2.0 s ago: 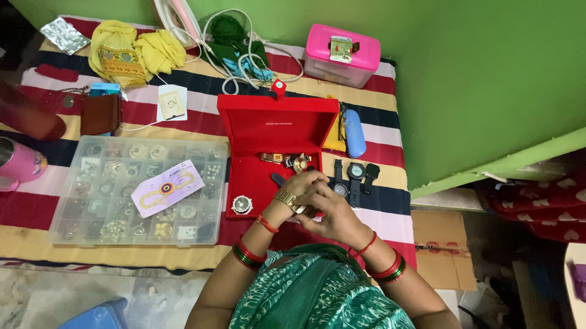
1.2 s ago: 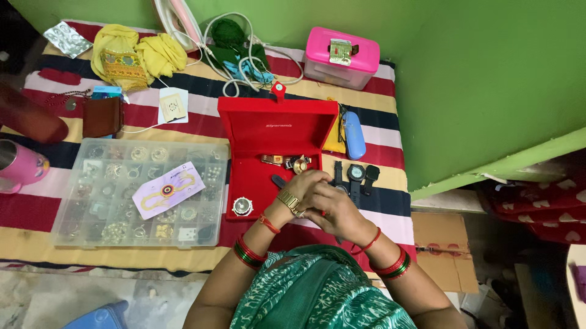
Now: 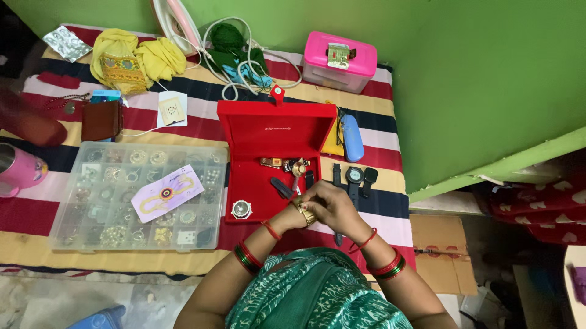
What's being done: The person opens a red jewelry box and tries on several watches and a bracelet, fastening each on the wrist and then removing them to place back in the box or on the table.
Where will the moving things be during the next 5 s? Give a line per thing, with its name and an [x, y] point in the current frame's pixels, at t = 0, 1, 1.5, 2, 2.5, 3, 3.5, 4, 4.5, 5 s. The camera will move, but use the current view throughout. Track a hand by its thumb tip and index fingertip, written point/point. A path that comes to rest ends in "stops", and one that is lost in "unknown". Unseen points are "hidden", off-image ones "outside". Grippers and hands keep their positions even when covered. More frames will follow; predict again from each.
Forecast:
large gold metal-band watch: [306, 212] [302, 226] [313, 218] [318, 206] [327, 202] [359, 202] [404, 178] [379, 182] stops
left hand: [327, 210]/[331, 199] [360, 227]/[361, 221] [360, 229]/[361, 216] [355, 188]/[355, 179] [333, 171]/[327, 164] [345, 206]/[346, 205] [345, 219]/[344, 211] [339, 212]/[339, 200] [336, 206]/[335, 195] [317, 192]/[314, 181]
right hand: [305, 204]/[305, 198] [319, 212]/[316, 200] [318, 233]/[322, 198] [332, 212]/[320, 207] [323, 213]/[331, 193] [351, 211]/[358, 199] [399, 183]/[400, 178] [379, 174]/[379, 172] [377, 172]/[383, 172] [379, 179]/[383, 179]

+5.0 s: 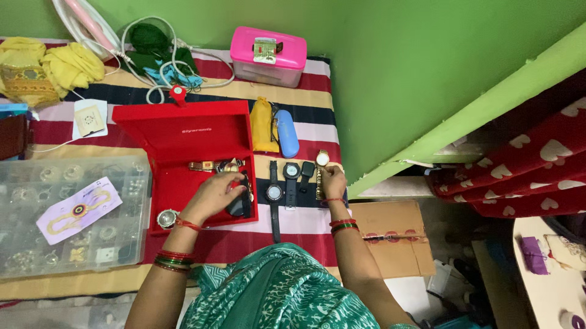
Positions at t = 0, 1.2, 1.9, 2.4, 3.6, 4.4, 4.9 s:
slim gold bracelet watch: hidden [248, 193] [248, 193] [248, 193] [248, 190] [243, 181] [256, 186]
long dark watch strap: [246, 196] [246, 196] [239, 183] [185, 191] [182, 199] stops
left hand: [243, 190]/[241, 179] [221, 199]/[221, 191] [244, 190]/[239, 190] [189, 188]/[189, 185] [247, 185]/[243, 188] [223, 162]/[226, 158] [243, 173]/[254, 171]
right hand: [323, 169]/[327, 169] [263, 188]/[263, 182] [263, 195]/[264, 189] [262, 194]/[263, 189] [269, 189]/[270, 185] [259, 186]/[252, 185] [268, 180]/[265, 181]

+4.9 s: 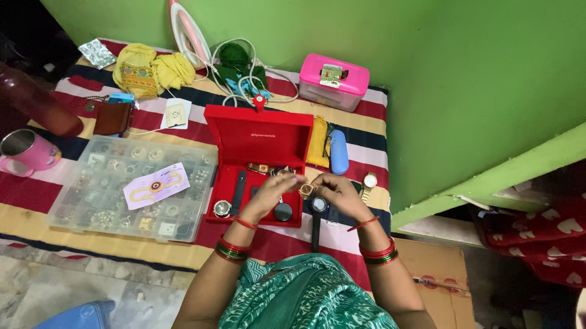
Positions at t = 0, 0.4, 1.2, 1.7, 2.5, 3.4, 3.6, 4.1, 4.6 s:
slim gold bracelet watch: [307, 189] [299, 168] [285, 168] [279, 172] [283, 179] [268, 192] [274, 191] [282, 192] [293, 198]
left hand: [293, 179]/[303, 179] [295, 173]/[304, 172] [276, 156]/[284, 153] [263, 148]/[269, 140] [263, 148]/[269, 145] [303, 176]/[302, 167] [303, 167]/[303, 161] [323, 179]/[324, 170] [351, 199]/[354, 186]
right hand: [315, 188]/[312, 190] [321, 171]/[323, 166] [297, 187]/[291, 187] [296, 195]/[289, 196] [297, 187]/[289, 190] [284, 197]/[282, 204] [288, 200]/[284, 208] [297, 215]/[291, 192] [302, 218]/[302, 187]

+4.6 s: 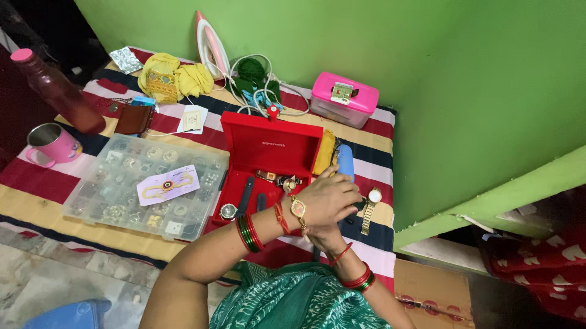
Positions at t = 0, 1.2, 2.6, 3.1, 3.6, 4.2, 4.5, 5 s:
slim gold bracelet watch: [298, 208] [293, 199] [288, 195] [293, 168] [291, 141] stops
left hand: [353, 213]/[358, 201] [340, 166]/[346, 168] [298, 152]/[302, 152] [310, 127]/[315, 127] [298, 110]/[306, 111] [294, 114]/[299, 116] stops
right hand: [305, 230]/[306, 200] [305, 215]/[310, 210] [309, 198]/[306, 193] [313, 169]/[311, 167] [309, 138]/[308, 139] [312, 139]/[308, 139] [311, 147]/[312, 143] [309, 146]/[310, 143]

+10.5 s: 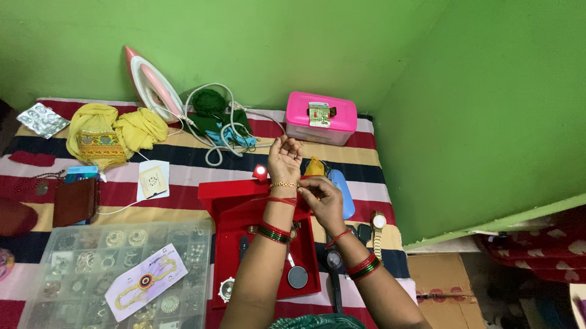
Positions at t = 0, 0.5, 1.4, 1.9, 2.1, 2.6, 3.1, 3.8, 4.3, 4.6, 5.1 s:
right hand: [300, 190]/[301, 184] [300, 189]/[303, 180] [302, 188]/[309, 180] [301, 189]/[302, 181] [301, 188]/[302, 182] [299, 190]/[301, 183] [301, 189]/[305, 184] [301, 186]/[306, 178] [303, 187]/[312, 175] [309, 185]/[318, 174] [314, 183]/[321, 173]

